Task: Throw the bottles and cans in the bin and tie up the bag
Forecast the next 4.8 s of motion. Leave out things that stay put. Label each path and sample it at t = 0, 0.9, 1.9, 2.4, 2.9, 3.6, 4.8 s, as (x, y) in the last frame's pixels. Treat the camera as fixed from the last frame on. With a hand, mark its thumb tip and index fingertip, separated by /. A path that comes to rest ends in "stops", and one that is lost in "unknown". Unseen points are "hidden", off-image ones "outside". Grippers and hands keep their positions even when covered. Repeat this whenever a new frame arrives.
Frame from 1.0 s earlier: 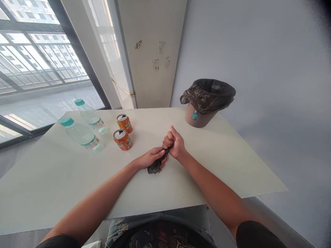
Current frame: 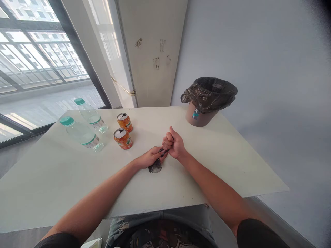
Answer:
crumpled black plastic bag: (159, 158) (169, 141) (161, 144) (161, 151) (159, 148) (160, 146) (162, 146)
left hand: (167, 151)/(162, 157) (167, 150)/(165, 154) (160, 141)/(163, 152) (162, 152)/(165, 154) (160, 148)/(164, 152) (166, 151)/(162, 153) (166, 151)/(167, 157)
right hand: (170, 126)/(174, 141) (187, 118)/(177, 127) (160, 136)/(158, 139) (159, 141)/(157, 143) (160, 143)/(156, 136) (156, 137)/(160, 143) (158, 137)/(160, 146)

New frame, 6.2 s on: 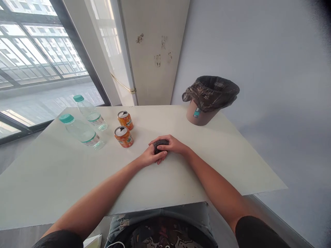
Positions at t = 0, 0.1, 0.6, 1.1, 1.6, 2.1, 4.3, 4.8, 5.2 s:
crumpled black plastic bag: (161, 145) (161, 145) (162, 143) (162, 142) (161, 140) (162, 141) (154, 137) stops
clear plastic bottle with teal cap: (83, 132) (83, 132) (83, 132) (83, 132) (83, 132) (83, 132) (83, 132) (186, 43) (222, 78)
left hand: (169, 152)/(163, 158) (169, 151)/(162, 158) (168, 152)/(165, 155) (168, 151)/(169, 149) (164, 144)/(165, 151) (162, 143)/(170, 142) (154, 135)/(156, 135) (155, 132)/(160, 137) unknown
right hand: (157, 148)/(152, 145) (158, 148)/(153, 144) (159, 149)/(156, 145) (159, 147)/(155, 144) (160, 144)/(156, 143) (158, 143)/(155, 143) (38, 131)/(54, 112) (227, 35)/(229, 19) (236, 70)/(240, 59)

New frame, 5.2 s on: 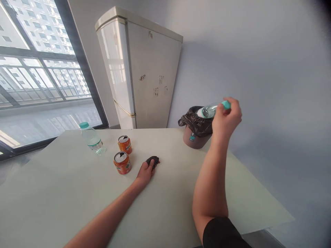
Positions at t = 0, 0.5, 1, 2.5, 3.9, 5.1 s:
clear plastic bottle with teal cap: (211, 111) (198, 118) hidden hidden hidden hidden
clear plastic bottle with teal cap: (93, 139) (93, 139) (93, 139) (129, 110) (187, 122) (187, 122)
orange soda can: (123, 163) (123, 163) (123, 163) (123, 163) (124, 146) (198, 127)
right hand: (221, 107)/(222, 99) (200, 122)/(203, 118) (192, 124)/(190, 121) (124, 102)/(123, 94) (128, 149)/(128, 139) (129, 142)/(127, 147)

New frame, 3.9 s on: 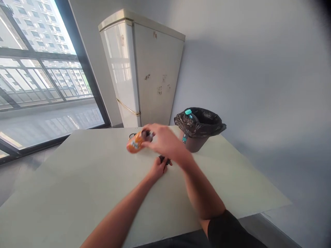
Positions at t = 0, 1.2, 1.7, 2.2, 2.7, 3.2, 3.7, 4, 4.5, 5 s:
crumpled black plastic bag: hidden (167, 156) (167, 157) (167, 158) (167, 159) (166, 156) (168, 156) (174, 162) (190, 162) (224, 173)
orange soda can: (139, 142) (205, 123) (205, 123) (205, 123) (205, 123) hidden hidden hidden hidden hidden
orange soda can: (132, 136) (135, 142) (135, 143) (137, 140) (210, 101) (211, 122) stops
right hand: (146, 143)/(145, 134) (140, 138)/(139, 143) (139, 139)/(137, 143) (143, 137)/(139, 138) (216, 105)/(213, 106) (206, 106)/(205, 107) (170, 157)/(168, 150) (177, 160)/(176, 158) (195, 159)/(194, 150) (230, 167)/(228, 162)

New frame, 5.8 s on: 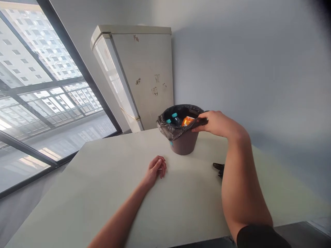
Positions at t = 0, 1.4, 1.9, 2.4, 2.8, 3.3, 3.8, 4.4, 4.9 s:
small brown waste bin: (183, 136) (156, 168) stops
black bin liner bag: (181, 124) (154, 138) (155, 141) (154, 141) (155, 137) (158, 141) (156, 146) (156, 144) (155, 148)
left hand: (162, 159)/(164, 163) (79, 135)/(71, 135) (102, 145)/(96, 140) (110, 127)/(117, 122) (99, 121)/(95, 124) (98, 121)/(92, 129) (104, 121)/(99, 126) (96, 121)/(93, 132) (127, 135)/(138, 122)
right hand: (192, 130)/(197, 127) (208, 112)/(217, 111) (199, 145)/(194, 130) (186, 128)/(193, 137) (195, 101)/(197, 110) (190, 126)/(187, 113) (186, 124)/(185, 134) (212, 87)/(202, 111) (179, 119)/(174, 126)

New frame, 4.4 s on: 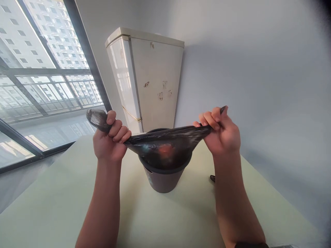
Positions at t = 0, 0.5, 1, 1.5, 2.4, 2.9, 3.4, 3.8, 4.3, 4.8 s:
black bin liner bag: (164, 147) (165, 152) (168, 153) (165, 153) (172, 157) (170, 156) stops
left hand: (111, 116)/(106, 127) (144, 135)/(153, 124) (181, 153)/(174, 155) (158, 131)/(165, 125) (178, 150)/(174, 150) (167, 136)/(167, 135) (172, 142)/(176, 139) (163, 135)/(163, 146) (163, 133)/(153, 149) (165, 133)/(164, 144)
right hand: (230, 103)/(214, 122) (197, 128)/(189, 133) (180, 141)/(176, 151) (167, 137)/(165, 142) (169, 145)/(168, 146) (165, 151)/(163, 139) (172, 130)/(174, 133) (170, 145)/(174, 147) (165, 147)/(169, 149) (172, 143)/(177, 154)

